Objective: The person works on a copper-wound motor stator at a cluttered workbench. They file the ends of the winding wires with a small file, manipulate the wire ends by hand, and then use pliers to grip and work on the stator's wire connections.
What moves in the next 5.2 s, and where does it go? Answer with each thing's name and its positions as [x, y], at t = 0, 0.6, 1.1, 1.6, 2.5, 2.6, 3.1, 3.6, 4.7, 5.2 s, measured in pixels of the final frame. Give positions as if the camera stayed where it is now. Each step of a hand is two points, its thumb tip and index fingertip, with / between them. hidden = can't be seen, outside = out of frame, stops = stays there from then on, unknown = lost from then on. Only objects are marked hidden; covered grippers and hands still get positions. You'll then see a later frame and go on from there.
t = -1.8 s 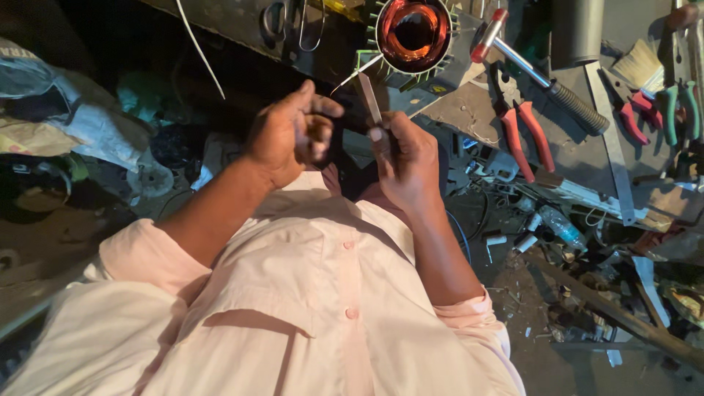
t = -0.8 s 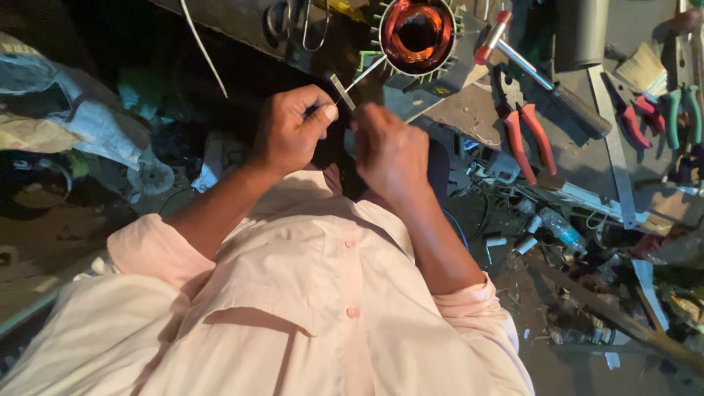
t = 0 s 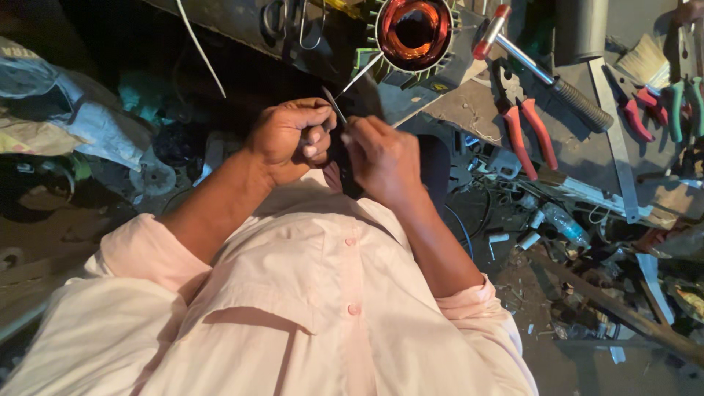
small flat metal file: [340, 114] [350, 93] [342, 90] [365, 101] [369, 102] [365, 103] [342, 99] [342, 97] [339, 93] [368, 98]
left hand: [324, 110]/[326, 123] [325, 111]/[325, 123] [325, 108]/[326, 120] [329, 114]/[329, 129] [336, 106]/[338, 97] [336, 101]/[329, 98] [320, 103]/[322, 111] [329, 100]/[325, 109] [324, 101]/[326, 113] [324, 102]/[325, 117]
right hand: [352, 133]/[353, 125] [353, 121]/[353, 114] [349, 115]/[350, 109] [360, 105]/[351, 97] [366, 106]/[353, 97] [361, 110]/[353, 101] [353, 114]/[352, 105] [350, 115]/[358, 116] [345, 111]/[349, 105] [361, 98]/[350, 92]

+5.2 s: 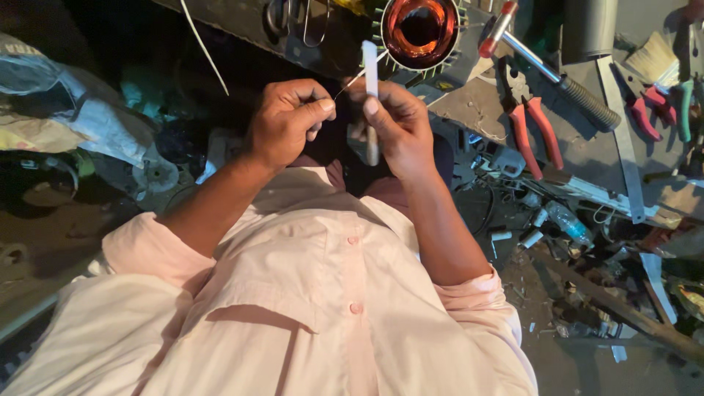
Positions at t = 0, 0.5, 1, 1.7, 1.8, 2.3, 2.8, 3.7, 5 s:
small flat metal file: [372, 99] [371, 95] [372, 99] [341, 103] [352, 96] [350, 88] [371, 99] [368, 98] [341, 108]
left hand: [328, 103]/[329, 118] [339, 126]/[339, 109] [337, 95]/[337, 82] [327, 103]/[331, 114] [328, 103]/[332, 114] [329, 103]/[332, 113] [323, 106]/[327, 116] [331, 102]/[327, 97] [329, 109]/[325, 111]
right hand: [365, 99]/[354, 93] [373, 98]/[359, 80] [372, 102]/[360, 85] [357, 121]/[355, 112] [356, 121]/[354, 105] [352, 110]/[352, 100] [365, 101]/[356, 95] [366, 101]/[355, 89] [349, 121]/[353, 117]

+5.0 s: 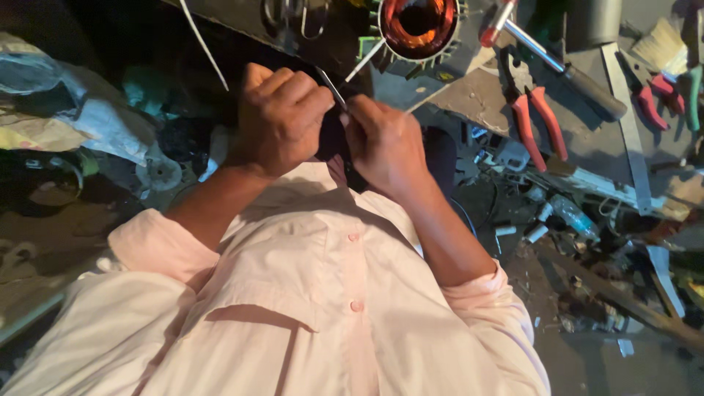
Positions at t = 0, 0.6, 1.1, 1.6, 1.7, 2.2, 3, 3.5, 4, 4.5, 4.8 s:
small flat metal file: [340, 100] [372, 89] [368, 86] [366, 89] [361, 99] [346, 91] [385, 81] [357, 84] [456, 86] [372, 75] [381, 119]
left hand: [327, 102]/[323, 104] [327, 98]/[321, 102] [332, 109]/[322, 95] [333, 87]/[334, 103] [326, 87]/[331, 102] [332, 93]/[334, 110] [343, 119]/[329, 126] [341, 94]/[330, 99] [364, 74]/[384, 63] [367, 70]/[381, 59] [368, 70]/[378, 62]
right hand: [348, 114]/[352, 110] [364, 87]/[355, 91] [366, 85]/[353, 72] [364, 93]/[357, 81] [362, 97]/[358, 89] [354, 109]/[352, 99] [397, 107]/[387, 62] [362, 97]/[363, 58] [456, 94]/[459, 79] [379, 82]/[378, 56] [393, 119]/[390, 95]

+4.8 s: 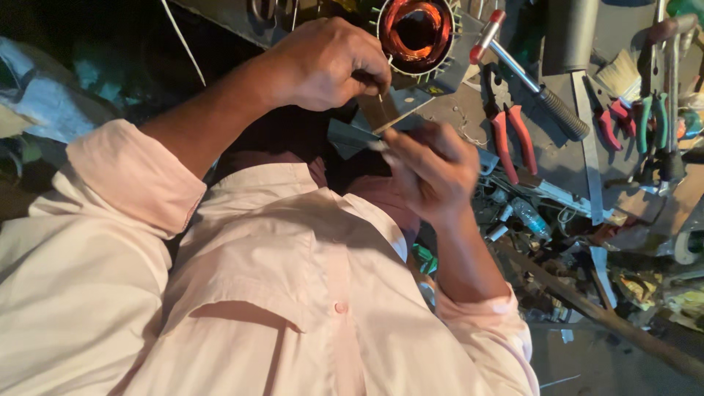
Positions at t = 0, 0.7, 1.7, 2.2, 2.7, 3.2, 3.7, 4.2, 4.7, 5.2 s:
small flat metal file: [382, 147] [417, 159] [481, 76] [544, 129] [557, 68] [551, 123] [476, 68] [550, 101] [544, 75] [493, 94]
left hand: [368, 95]/[378, 88] [378, 91]/[389, 81] [464, 62]/[477, 61] [459, 60]/[472, 65] [457, 54]/[478, 60] [457, 55]/[472, 63] [456, 56]/[470, 56] [456, 61]/[470, 65] stops
right hand: [392, 146]/[393, 127] [411, 156]/[428, 135] [473, 83]/[495, 63] [519, 126]/[539, 113] [475, 69]/[463, 66] [528, 118]/[551, 99] [464, 76]/[485, 58] [520, 108]/[542, 86] [461, 77]/[452, 71] [474, 101]/[500, 81]

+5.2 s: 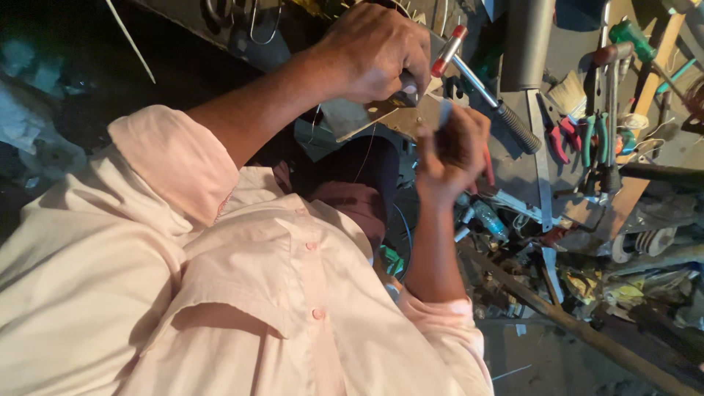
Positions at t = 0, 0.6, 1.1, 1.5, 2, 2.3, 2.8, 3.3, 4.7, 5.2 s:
small flat metal file: [442, 119] [420, 175] [422, 100] [448, 205] [436, 217] [431, 214] [419, 211] [372, 134] [365, 134] [372, 202]
left hand: [407, 80]/[419, 88] [406, 85]/[419, 89] [401, 81]/[419, 81] [413, 99]/[423, 90] [343, 152]/[338, 132] [353, 161]/[356, 142] [383, 132]/[366, 129] [350, 123]/[351, 147] [357, 135]/[350, 154] [377, 183]/[362, 186]
right hand: [425, 124]/[448, 107] [418, 166]/[436, 155] [405, 105]/[427, 88] [444, 199]/[465, 187] [444, 218]/[459, 196] [439, 210]/[449, 203] [422, 205]/[429, 201] [379, 143]/[385, 139] [376, 146]/[382, 141] [367, 205]/[373, 198]

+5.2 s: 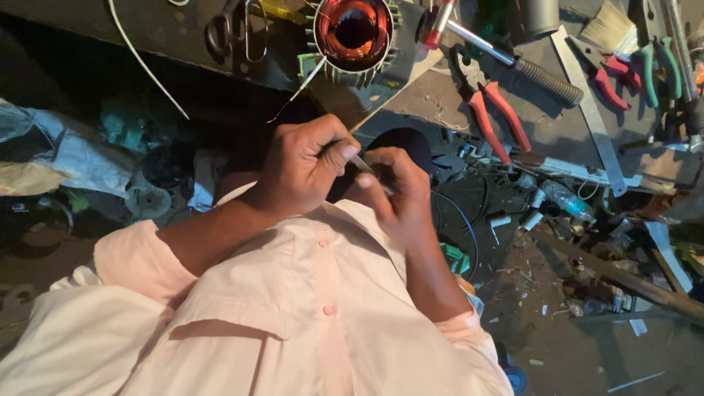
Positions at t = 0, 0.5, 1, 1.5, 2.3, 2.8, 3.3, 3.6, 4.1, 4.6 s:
small flat metal file: [365, 168] [414, 125] [368, 81] [353, 108] [367, 91] [355, 83] [350, 77] [337, 88] [384, 94] [413, 133]
left hand: [358, 142]/[347, 151] [372, 110]/[379, 92] [343, 105]/[343, 123] [333, 103]/[338, 119] [335, 110]/[337, 127] [334, 109]/[335, 126] [333, 105]/[332, 121] [335, 106]/[332, 121] [334, 83]/[327, 81] [346, 31]/[353, 35]
right hand: [365, 175]/[370, 166] [413, 162]/[413, 130] [380, 124]/[383, 107] [370, 130]/[368, 116] [375, 133]/[374, 114] [361, 124]/[358, 108] [362, 120]/[358, 102] [359, 125]/[353, 104] [387, 135]/[388, 120] [411, 165]/[412, 154]

